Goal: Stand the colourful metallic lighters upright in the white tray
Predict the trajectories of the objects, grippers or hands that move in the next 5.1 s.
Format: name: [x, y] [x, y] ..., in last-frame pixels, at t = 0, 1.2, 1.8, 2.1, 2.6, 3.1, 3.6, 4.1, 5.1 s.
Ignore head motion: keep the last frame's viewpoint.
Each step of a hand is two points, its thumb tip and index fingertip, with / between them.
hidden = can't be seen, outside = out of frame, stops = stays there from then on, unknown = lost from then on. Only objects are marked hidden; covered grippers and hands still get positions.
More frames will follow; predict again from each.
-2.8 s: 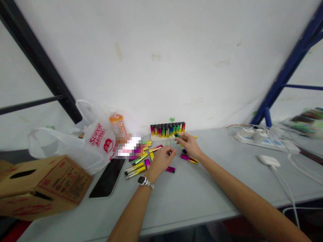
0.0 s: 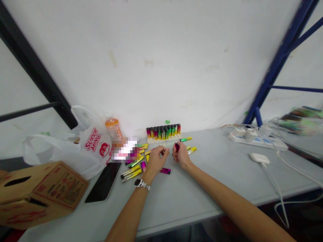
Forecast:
magenta-gold metallic lighter: [177, 148] [171, 132] stops
blue-gold metallic lighter: [179, 152] [179, 152] [179, 152] [179, 150] [172, 139] [177, 148] [179, 149] [179, 147] [179, 129]
purple-gold metallic lighter: [165, 171] [165, 171] [165, 171] [165, 171] [165, 171] [165, 171] [165, 171] [165, 171] [167, 158]
left hand: [169, 149]/[168, 155] [174, 162]/[173, 162] [173, 159]/[173, 161] [173, 158]/[172, 161] [167, 149]/[167, 154] [170, 150]/[169, 156] [171, 151]/[170, 157] [173, 167]/[171, 162] [172, 161]/[170, 159]
right hand: [177, 140]/[176, 150] [170, 131]/[169, 129] [179, 149]/[173, 141] [180, 155]/[177, 151] [169, 144]/[169, 142] [175, 140]/[175, 152] [178, 143]/[177, 152] [179, 138]/[173, 145] [177, 129]/[175, 127]

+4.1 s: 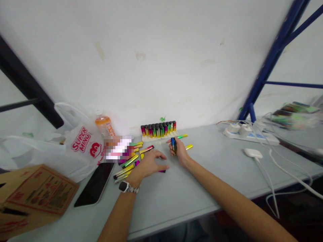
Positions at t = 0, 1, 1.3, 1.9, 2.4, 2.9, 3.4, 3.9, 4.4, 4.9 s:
blue-gold metallic lighter: [174, 145] [174, 127] [173, 128] stops
purple-gold metallic lighter: [161, 170] [162, 156] [161, 144] [170, 138] [177, 142] [169, 142] [175, 141] [177, 148] [177, 144] [177, 140]
left hand: [168, 166]/[166, 161] [167, 159]/[165, 158] [168, 147]/[165, 146] [168, 141]/[164, 141] [168, 148]/[167, 153] [165, 144]/[165, 141] [163, 143]/[164, 146] stops
right hand: [174, 136]/[168, 143] [172, 126]/[170, 125] [172, 128]/[171, 123] [171, 137]/[171, 139] [176, 134]/[174, 145] [168, 141]/[166, 144] [172, 139]/[172, 140] [174, 135]/[174, 141] unknown

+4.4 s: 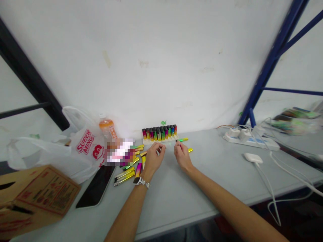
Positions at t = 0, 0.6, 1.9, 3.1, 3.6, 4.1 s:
purple-gold metallic lighter: [177, 147] [177, 144] [170, 133] stops
silver-gold metallic lighter: [190, 151] [190, 151] [190, 151] [165, 144] [172, 148] [174, 147]

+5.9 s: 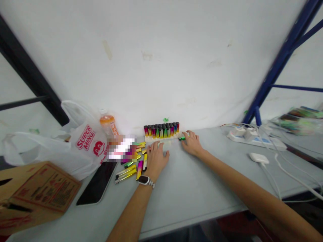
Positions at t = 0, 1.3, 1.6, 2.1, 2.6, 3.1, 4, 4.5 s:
green-gold metallic lighter: [184, 138] [165, 147] [163, 149] [162, 148] [171, 149] [182, 130] [178, 129] [179, 129]
green-yellow metallic lighter: [151, 158] [151, 158] [151, 158] [151, 158] [151, 158] [159, 150] [167, 151] [173, 167]
left hand: [167, 151]/[165, 144] [162, 139]/[169, 145] [161, 140]/[165, 152] [160, 140]/[165, 152] unknown
right hand: [182, 141]/[181, 133] [166, 157]/[170, 163] [167, 158]/[171, 165] [167, 157]/[169, 164] [173, 150]/[173, 145] [184, 129]/[184, 128] [179, 126]/[178, 127] [177, 138]/[176, 133]

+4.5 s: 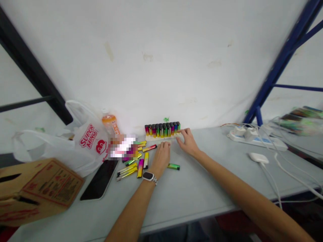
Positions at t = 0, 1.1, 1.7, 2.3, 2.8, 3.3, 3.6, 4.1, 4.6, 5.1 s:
green-yellow metallic lighter: [173, 166] [172, 172] [170, 174] [174, 155] [167, 150] [167, 150] [166, 149] [175, 150] [176, 133] [176, 131]
red-gold metallic lighter: [150, 148] [150, 148] [150, 148] [150, 148] [150, 148] [150, 148] [150, 148] [150, 148] [150, 148] [158, 147]
left hand: [168, 147]/[171, 148] [178, 152]/[176, 155] [159, 147]/[162, 147] [177, 156]/[172, 155] [174, 146]/[169, 154] [171, 146]/[169, 156] [170, 146]/[169, 156] [175, 147]/[177, 149] [167, 146]/[164, 141] [158, 152]/[162, 148]
right hand: [177, 138]/[176, 132] [180, 143]/[177, 153] [167, 162]/[177, 160] [180, 142]/[180, 152] [180, 142]/[179, 152] [180, 142]/[179, 152] [179, 143]/[178, 153] [173, 148]/[175, 151] [179, 130]/[178, 129] [176, 129]/[173, 127]

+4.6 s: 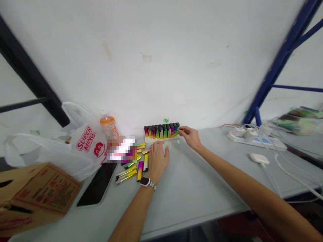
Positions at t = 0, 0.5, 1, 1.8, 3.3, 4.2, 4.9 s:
red-gold metallic lighter: [146, 152] [158, 149] [168, 146] [171, 150] [180, 132] stops
left hand: [167, 147]/[164, 143] [158, 153]/[162, 149] [169, 148]/[171, 146] [168, 145]/[171, 158] [170, 145]/[174, 148] [168, 150]/[167, 150] [149, 171]/[134, 159]
right hand: [179, 131]/[178, 130] [176, 130]/[173, 128] [175, 132]/[174, 125] [180, 140]/[176, 143] [182, 131]/[181, 129] [176, 137]/[176, 126] [129, 155]/[129, 153]

